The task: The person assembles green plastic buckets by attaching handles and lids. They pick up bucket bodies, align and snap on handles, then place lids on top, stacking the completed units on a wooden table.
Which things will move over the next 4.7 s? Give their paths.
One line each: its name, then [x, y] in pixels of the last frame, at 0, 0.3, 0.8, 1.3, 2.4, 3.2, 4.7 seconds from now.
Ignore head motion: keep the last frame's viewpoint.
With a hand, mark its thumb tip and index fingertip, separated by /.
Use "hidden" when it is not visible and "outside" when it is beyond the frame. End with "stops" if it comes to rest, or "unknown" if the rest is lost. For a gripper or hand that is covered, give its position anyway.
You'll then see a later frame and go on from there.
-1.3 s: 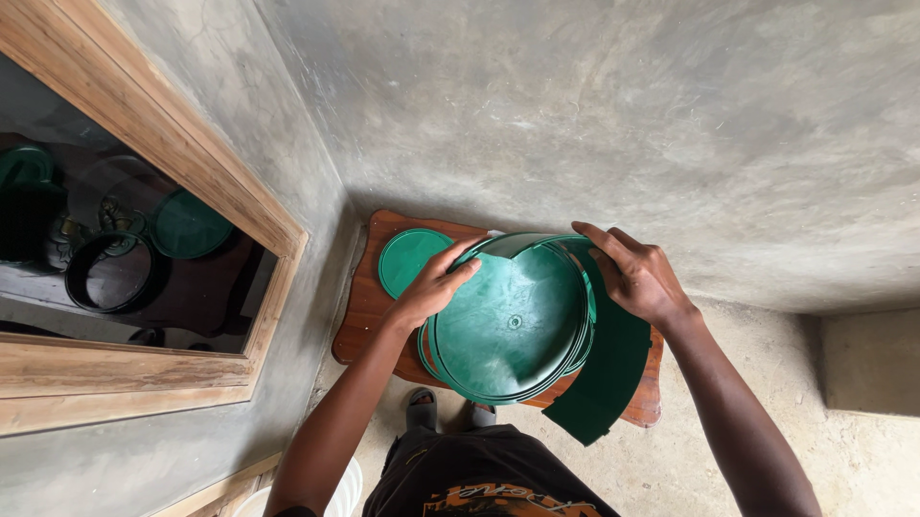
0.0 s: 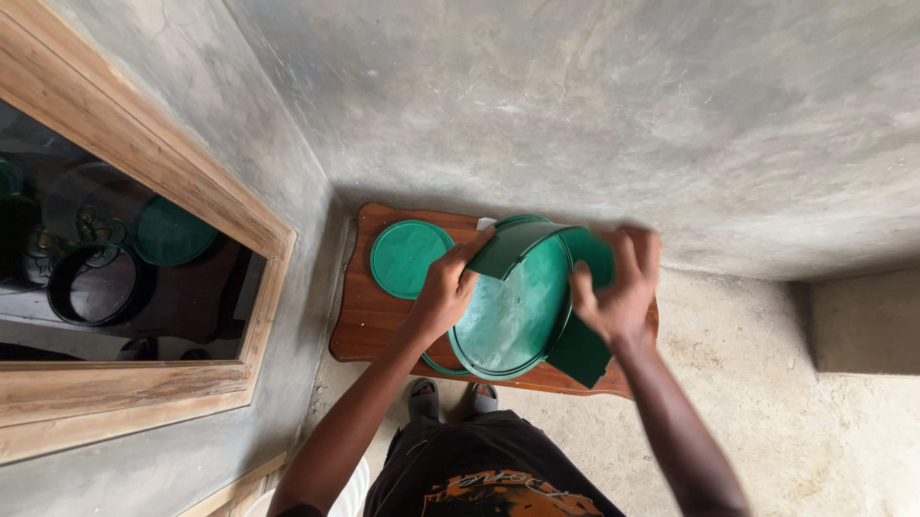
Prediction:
round green plastic bucket base: [509, 304] [498, 310] [489, 300] [485, 305] [501, 309] [468, 267] [454, 252]
curved green plastic bucket wall: [575, 273] [550, 267] [540, 257] [535, 250] [543, 253] [525, 243] [503, 243]
left hand: [483, 262]/[490, 225] [489, 283]/[502, 237] [479, 285]/[476, 242] [477, 286]/[470, 247] [482, 282]/[474, 255] [466, 278]/[458, 248] [443, 288]/[436, 248]
right hand: [576, 262]/[593, 236] [527, 280]/[517, 273] [500, 288]/[498, 282] [502, 291]/[497, 283] [508, 297]/[503, 289] [490, 283]/[500, 264] [480, 267]/[483, 264]

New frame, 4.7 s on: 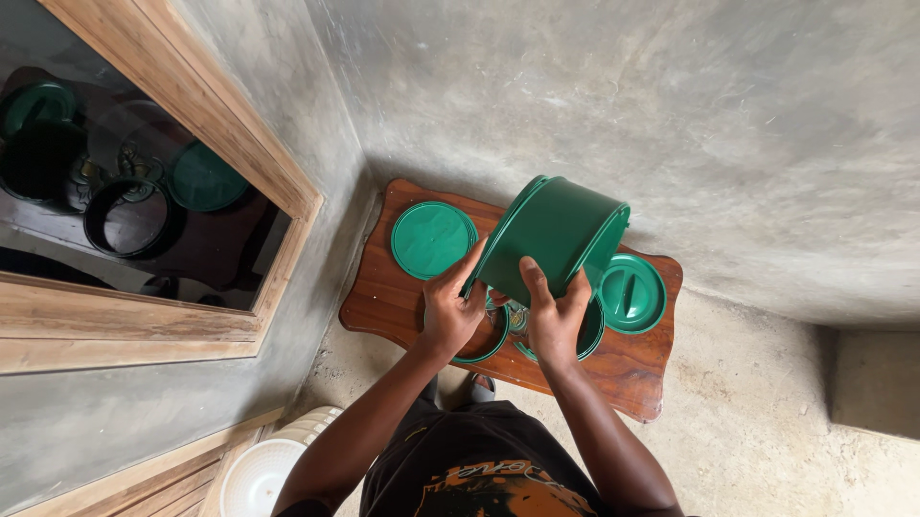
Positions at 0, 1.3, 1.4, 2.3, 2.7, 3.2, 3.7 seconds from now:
round green plastic bucket base: [499, 241] [510, 237] [511, 233] [516, 206] [515, 211] [512, 218] [502, 234]
curved green plastic bucket wall: [553, 240] [556, 252] [561, 248] [562, 222] [563, 226] [557, 230] [546, 245]
left hand: [481, 276]/[482, 234] [481, 314]/[469, 272] [477, 319]/[471, 269] [493, 255]/[494, 219] [508, 258]/[502, 215] [503, 257]/[498, 217] [480, 254]/[493, 216]
right hand: [527, 261]/[529, 258] [559, 264]/[564, 249] [558, 271]/[561, 255] [549, 264]/[546, 257] [546, 256]/[544, 257] [537, 253]/[535, 260] [546, 253]/[543, 245]

